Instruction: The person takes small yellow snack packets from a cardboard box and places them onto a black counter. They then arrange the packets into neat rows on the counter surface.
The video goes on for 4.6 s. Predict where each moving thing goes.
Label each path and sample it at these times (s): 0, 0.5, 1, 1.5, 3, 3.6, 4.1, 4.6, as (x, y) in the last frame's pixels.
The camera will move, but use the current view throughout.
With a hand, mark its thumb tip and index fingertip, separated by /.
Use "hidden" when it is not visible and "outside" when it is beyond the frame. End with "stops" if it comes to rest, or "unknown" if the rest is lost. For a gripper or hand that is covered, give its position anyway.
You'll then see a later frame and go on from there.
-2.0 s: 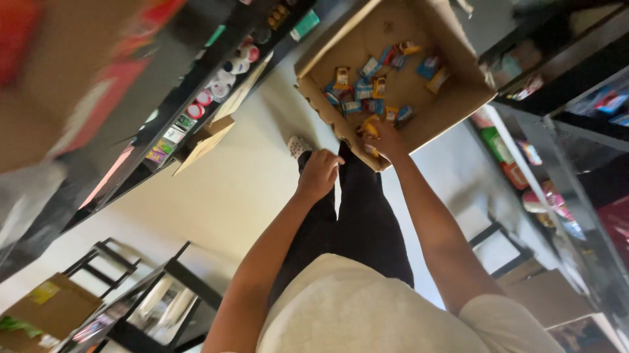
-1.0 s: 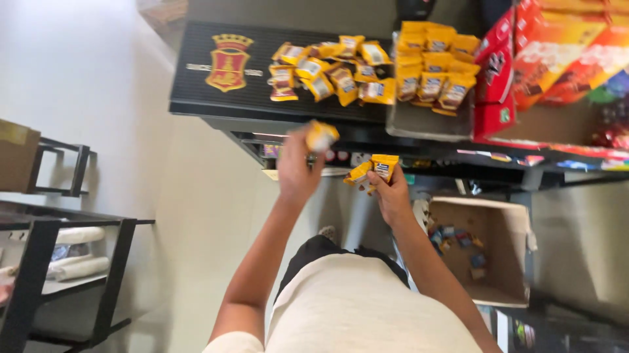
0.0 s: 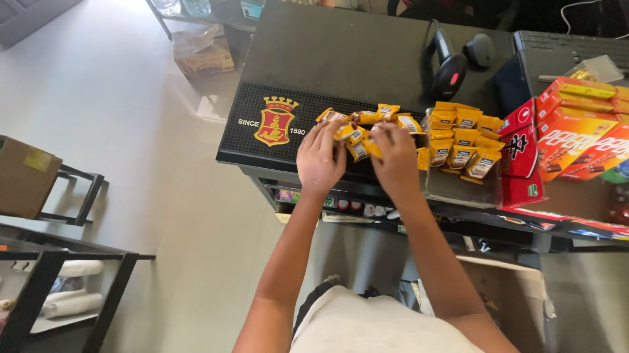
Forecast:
bunch of yellow snack packets: hidden hidden hidden hidden (423, 304) (414, 306) (414, 309) (442, 297)
left hand: (339, 141)/(339, 120) (347, 140)/(341, 121) (360, 146)/(345, 111) (364, 187)/(352, 172) (418, 310)/(420, 307) (425, 302)/(425, 294) (441, 290)/(440, 276) (437, 280)/(434, 274)
right hand: (374, 150)/(374, 132) (361, 128)/(367, 120) (363, 133)/(387, 102) (402, 236)/(401, 222) (422, 308)/(439, 304) (412, 310)/(426, 301) (425, 311)/(424, 305) (447, 299)/(447, 290)

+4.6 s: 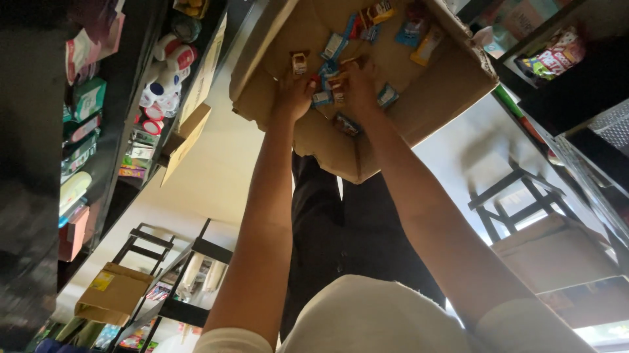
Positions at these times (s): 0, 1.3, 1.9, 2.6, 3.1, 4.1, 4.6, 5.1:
bunch of yellow snack packets: (340, 86) (360, 92) (356, 108) (338, 118) (182, 225) outside outside outside
bunch of yellow snack packets: (299, 65) (347, 31) (316, 106) (289, 137) outside outside outside hidden
left hand: (311, 82)/(308, 72) (339, 59)/(334, 29) (321, 123)/(318, 103) (305, 150)/(296, 130) (118, 318)/(77, 310) outside outside outside
right hand: (346, 81)/(340, 67) (366, 80)/(368, 69) (359, 79)/(357, 74) (352, 103)/(355, 96) (173, 219)/(181, 211) outside outside outside

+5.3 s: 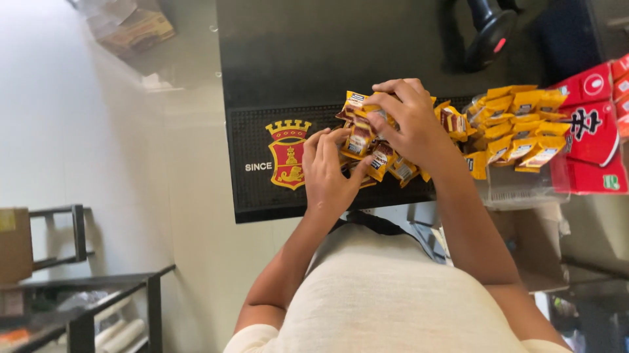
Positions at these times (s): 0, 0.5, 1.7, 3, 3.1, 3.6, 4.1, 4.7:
yellow snack packet: (358, 140) (429, 145) outside outside stops
yellow snack packet: hidden hidden hidden (543, 172) (566, 173) (532, 183) (525, 174) hidden
yellow snack packet: hidden hidden (542, 123) (542, 123) (542, 123) (542, 123) (535, 127) (576, 157)
left hand: (369, 159)/(347, 134) (386, 160)/(382, 138) (559, 176)/(569, 151) (543, 183)/(562, 140) (556, 186)/(575, 141) (489, 143)/(499, 123) (493, 129)/(511, 106) (540, 172)/(546, 142)
right hand: (370, 118)/(370, 103) (437, 149)/(430, 130) (535, 175)/(561, 168) (556, 168)/(548, 160) (577, 173)/(563, 159) (544, 186)/(544, 175) (519, 188)/(537, 160) (537, 182)/(562, 171)

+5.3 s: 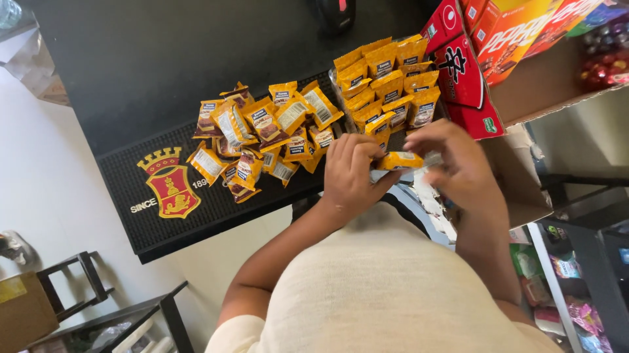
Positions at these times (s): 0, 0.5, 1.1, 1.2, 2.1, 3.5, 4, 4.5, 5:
yellow snack packet: (398, 161) (372, 166) (362, 171) (364, 171) hidden (366, 164) stops
yellow snack packet: hidden (316, 146) (318, 155) (316, 153) hidden (374, 182) stops
yellow snack packet: (292, 114) (292, 114) (292, 114) (292, 114) (292, 114) (355, 131) (340, 129) (389, 142) (401, 146)
left hand: (401, 169)/(377, 153) (376, 185)/(362, 141) (305, 162)/(310, 141) (306, 161)/(309, 145) (359, 181)/(377, 170) (351, 137)/(349, 108) (333, 136)/(331, 112) (379, 154)/(379, 111) (316, 129)/(309, 97)
right hand: (413, 163)/(410, 139) (384, 178)/(380, 152) (365, 184)/(368, 157) (366, 183)/(370, 159) (400, 159)/(386, 151) (397, 157)/(402, 141) (366, 175)/(363, 144) (401, 154)/(409, 130) (416, 146)/(397, 138)

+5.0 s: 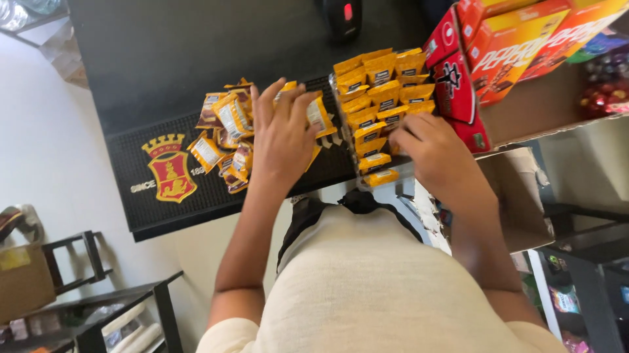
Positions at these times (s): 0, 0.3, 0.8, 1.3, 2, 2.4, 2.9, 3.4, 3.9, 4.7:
yellow snack packet: (396, 140) (379, 119) stops
yellow snack packet: (318, 116) (311, 119) (330, 102) (410, 122) (384, 142) stops
yellow snack packet: hidden hidden hidden hidden hidden (278, 132) (366, 137) (379, 149) (390, 159) hidden
left hand: (319, 125)/(313, 94) (301, 118)/(306, 92) (330, 106)/(324, 92) (384, 125)/(376, 111) (285, 162)/(268, 119) (281, 145)/(278, 134) (367, 145)/(358, 130) (374, 163)/(415, 134) (302, 129)/(313, 110) (381, 164)/(375, 144)
right hand: (414, 146)/(396, 138) (397, 138)/(396, 123) (392, 149)/(387, 141) (420, 138)/(430, 109) (387, 154)/(397, 135) (388, 158)/(391, 148) (401, 147)/(394, 141) (387, 165)/(396, 141) (389, 169)/(393, 149) (386, 171)/(386, 153)

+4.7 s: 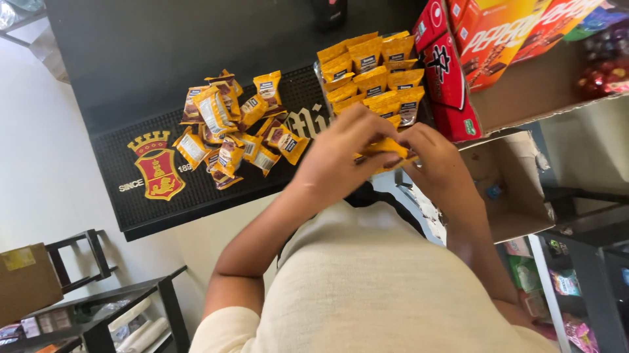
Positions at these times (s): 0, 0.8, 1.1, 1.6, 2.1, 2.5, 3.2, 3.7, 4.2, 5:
yellow snack packet: (387, 149) (395, 158) (397, 160) (410, 156) stops
yellow snack packet: (290, 144) (290, 144) (299, 149) (363, 123) (429, 126) (428, 119) (430, 111) stops
yellow snack packet: (267, 88) (267, 88) (267, 88) (267, 88) (267, 88) (267, 88) (364, 82) (448, 121) (429, 130) hidden
left hand: (397, 158)/(392, 136) (357, 155)/(353, 112) (303, 157)/(307, 132) (371, 130)/(358, 122) (391, 129)/(386, 120) (305, 110)/(310, 90) (359, 112)/(345, 51) (437, 131)/(447, 100) (418, 126)/(431, 98) (282, 128)/(260, 108)
right hand: (399, 161)/(401, 142) (402, 161)/(407, 151) (407, 158)/(409, 146) (451, 137)/(467, 115) (434, 133)/(436, 116) (431, 131)/(436, 125) (465, 132)/(458, 122) (449, 136)/(463, 113) (431, 156)/(422, 142) (434, 134)/(420, 135)

